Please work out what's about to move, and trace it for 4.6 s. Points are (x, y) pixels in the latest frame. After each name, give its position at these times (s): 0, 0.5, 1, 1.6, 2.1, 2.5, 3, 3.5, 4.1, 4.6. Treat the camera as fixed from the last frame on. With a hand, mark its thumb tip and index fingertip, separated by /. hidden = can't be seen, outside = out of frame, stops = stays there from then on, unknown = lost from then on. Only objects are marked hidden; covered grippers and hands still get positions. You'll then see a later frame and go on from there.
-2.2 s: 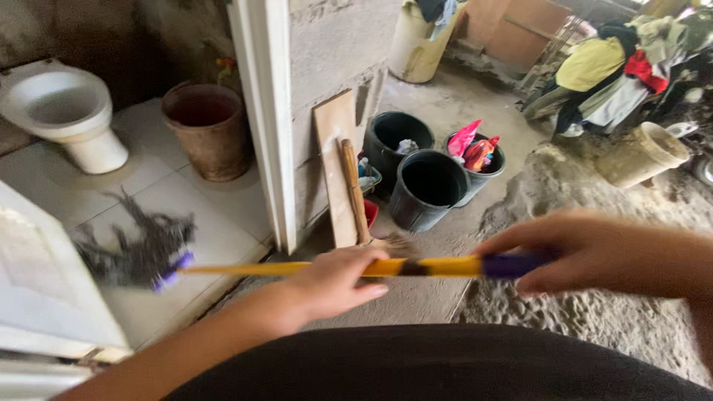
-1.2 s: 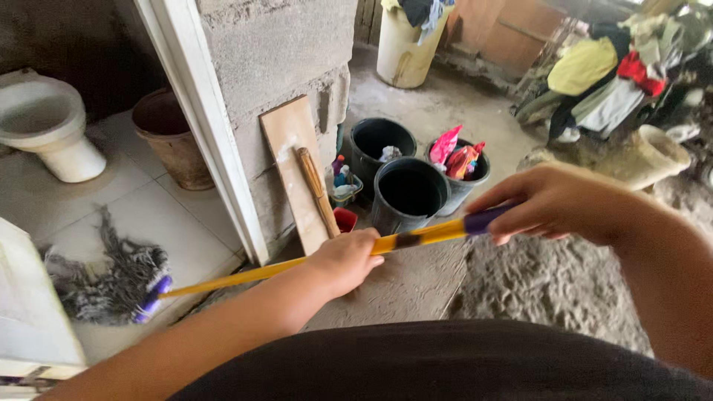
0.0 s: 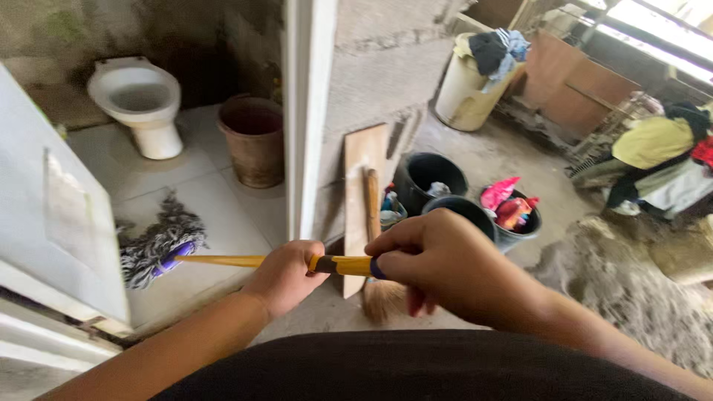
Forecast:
string mop with yellow handle: (234, 261) (158, 234) (169, 260) (168, 254) (271, 287) (240, 262) (327, 307) (274, 266) (298, 274) (149, 197)
left hand: (329, 270)/(309, 275) (250, 263)/(244, 259) (322, 300)/(305, 298) (258, 313)/(249, 304) (420, 332)/(406, 323) (318, 293)/(308, 292) (476, 339)/(451, 329) (362, 288)/(354, 268) (442, 305)/(436, 290) (248, 227)/(247, 221)
right hand: (374, 260)/(366, 264) (260, 259)/(258, 254) (361, 272)/(372, 286) (272, 339)/(260, 316) (479, 319)/(483, 317) (356, 295)/(350, 290) (554, 321)/(542, 318) (396, 299)/(370, 275) (512, 303)/(485, 287) (256, 220)/(255, 220)

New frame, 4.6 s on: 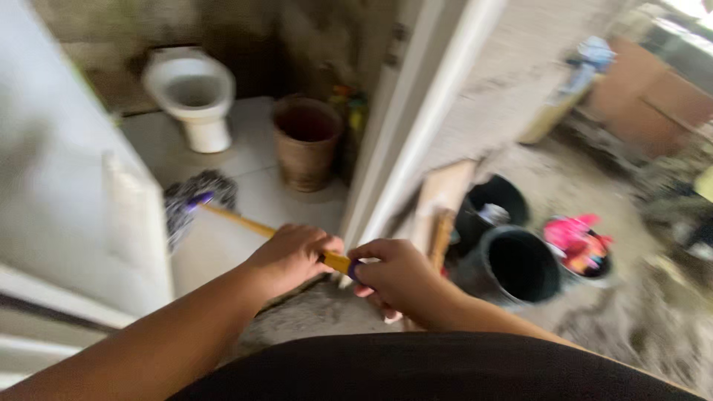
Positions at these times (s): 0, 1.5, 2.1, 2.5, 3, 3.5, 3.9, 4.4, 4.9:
string mop with yellow handle: (247, 224) (228, 183) (363, 296) (361, 285) (277, 226) (364, 286) (389, 348) (326, 277) (395, 353)
left hand: (337, 264)/(336, 256) (266, 300)/(264, 265) (476, 388)/(465, 367) (442, 331)/(431, 327) (332, 309)/(325, 261) (442, 355)/(451, 317) (463, 400)/(478, 363) (384, 379)/(383, 320) outside/(471, 388)
right hand: (361, 272)/(352, 264) (297, 217)/(295, 218) outside (564, 375)/(544, 358) (354, 268)/(346, 254) outside/(473, 362) outside (389, 348)/(375, 326) outside

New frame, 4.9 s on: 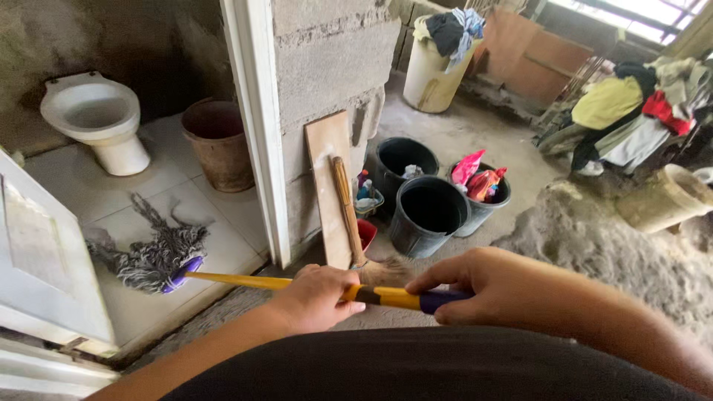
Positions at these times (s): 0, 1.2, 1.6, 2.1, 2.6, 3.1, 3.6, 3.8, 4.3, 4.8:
string mop with yellow handle: (251, 281) (246, 268) (130, 229) (131, 223) (102, 206) (132, 229) (117, 234) (129, 232) (230, 280) (199, 263)
left hand: (361, 310)/(347, 302) (385, 274)/(369, 266) (244, 247)/(231, 246) (273, 271)/(268, 267) (221, 242)/(210, 243) (263, 277)/(255, 263) (261, 247)/(251, 246) (230, 264)/(219, 268) (388, 321)/(378, 314) (319, 287)/(311, 288)
right hand: (440, 321)/(406, 291) (395, 281)/(384, 260) (231, 243)/(237, 252) (269, 270)/(266, 254) (190, 243)/(198, 232) (254, 290)/(255, 274) (242, 227)/(260, 237) (211, 279)/(220, 275) (435, 326)/(426, 298) (327, 288)/(328, 284)

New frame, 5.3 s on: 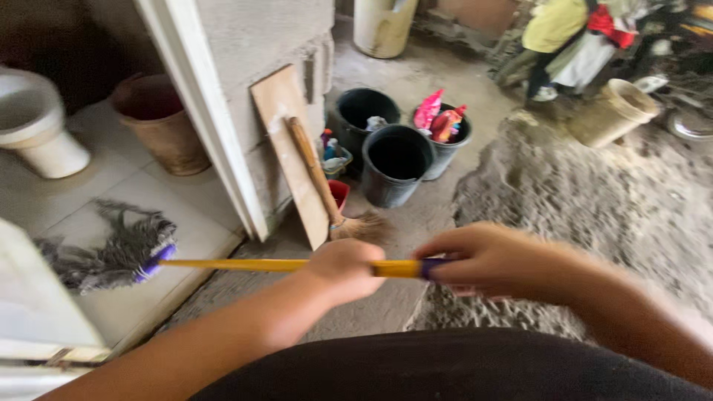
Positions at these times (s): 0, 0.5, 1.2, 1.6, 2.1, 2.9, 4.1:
string mop with yellow handle: (234, 265) (172, 248) (186, 211) (174, 177) (159, 126) (137, 162) (149, 140)
stained reddish-brown bucket: (163, 124) (163, 124) (163, 124) (163, 124) (110, 75) (85, 86) (85, 86)
left hand: (381, 273)/(370, 280) (323, 255)/(311, 258) (306, 268)/(294, 271) (276, 228)/(267, 231) (226, 173)/(231, 176) (231, 208)/(230, 205) (203, 202)/(217, 179)
right hand: (431, 279)/(419, 272) (346, 246)/(348, 246) (326, 301)/(331, 270) (287, 261)/(298, 240) (229, 171)/(230, 168) (227, 225)/(235, 214) (200, 190)/(202, 197)

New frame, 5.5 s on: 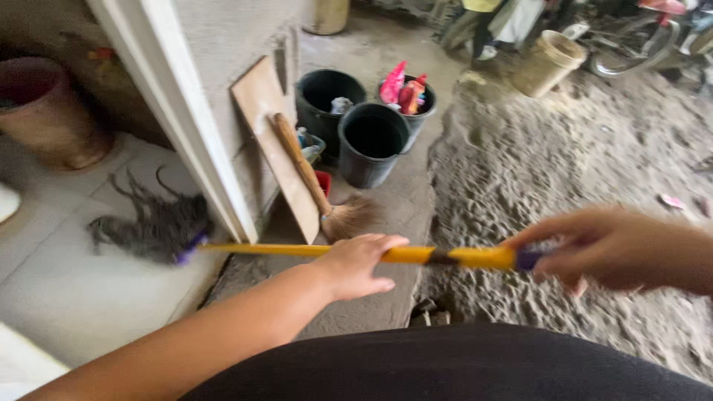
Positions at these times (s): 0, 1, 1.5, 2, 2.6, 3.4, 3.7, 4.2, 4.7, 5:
string mop with yellow handle: (284, 250) (264, 291) (187, 278) (165, 270) (214, 240) (154, 239) (135, 220) (80, 202) (171, 181) (161, 177)
left hand: (393, 287)/(402, 248) (384, 281)/(375, 265) (303, 248)/(303, 239) (270, 265)/(261, 261) (323, 244)/(311, 234) (326, 256)/(322, 247) (303, 224)/(289, 230) (204, 216)/(194, 213) (271, 227)/(270, 223) (261, 230)/(256, 221)
right hand: (532, 272)/(519, 255) (510, 220)/(517, 229) (404, 183)/(407, 192) (340, 247)/(335, 238) (414, 199)/(415, 206) (378, 247)/(371, 233) (342, 180)/(351, 189) (206, 223)/(205, 208) (286, 245)/(284, 231) (253, 234)/(255, 220)

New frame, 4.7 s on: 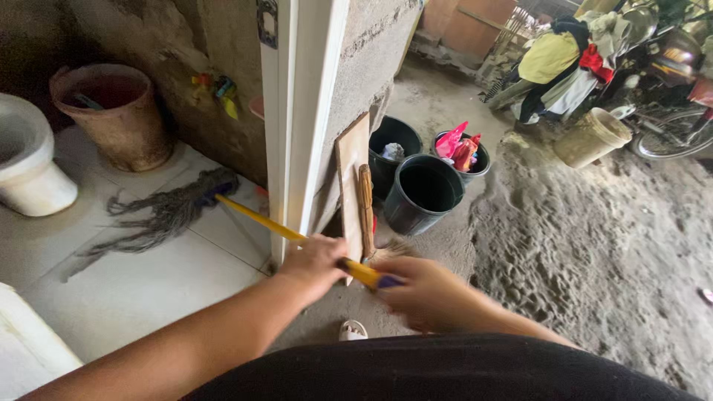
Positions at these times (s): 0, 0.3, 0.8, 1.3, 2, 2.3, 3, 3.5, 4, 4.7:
string mop with yellow handle: (267, 223) (259, 218) (282, 236) (333, 287) (277, 259) (268, 220) (279, 224) (270, 217) (355, 293) (282, 271)
left hand: (345, 273)/(343, 268) (334, 274)/(328, 263) (362, 272)/(353, 272) (396, 333)/(396, 330) (341, 295)/(338, 278) (303, 270)/(299, 236) (362, 278)/(372, 244) (308, 279)/(309, 236) (483, 316)/(466, 305) (344, 288)/(328, 285)
right hand: (381, 301)/(368, 283) (351, 287)/(340, 268) (393, 297)/(371, 281) (467, 369)/(438, 352) (368, 327)/(356, 312) (314, 275)/(311, 271) (425, 273)/(416, 268) (350, 280)/(339, 261) (615, 321)/(576, 290) (393, 311)/(375, 298)

